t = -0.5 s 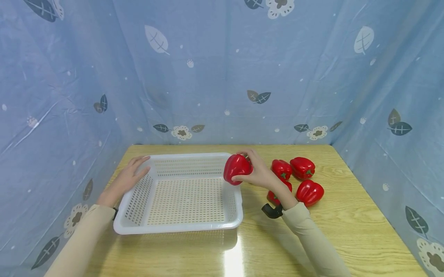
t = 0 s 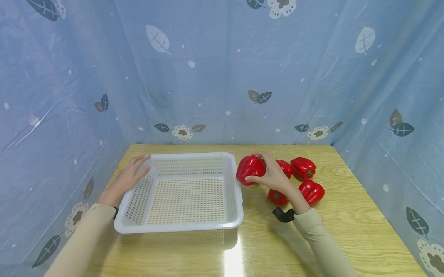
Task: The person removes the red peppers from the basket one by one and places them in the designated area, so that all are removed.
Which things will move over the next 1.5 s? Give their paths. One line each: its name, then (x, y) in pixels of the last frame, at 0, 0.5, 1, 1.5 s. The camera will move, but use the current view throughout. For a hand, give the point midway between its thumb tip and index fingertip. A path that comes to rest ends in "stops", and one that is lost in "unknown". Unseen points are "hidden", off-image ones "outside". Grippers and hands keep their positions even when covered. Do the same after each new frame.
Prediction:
red bell pepper: (250, 169) (256, 175) (256, 185) (255, 192)
right hand: (250, 167) (257, 173) (256, 183) (252, 190)

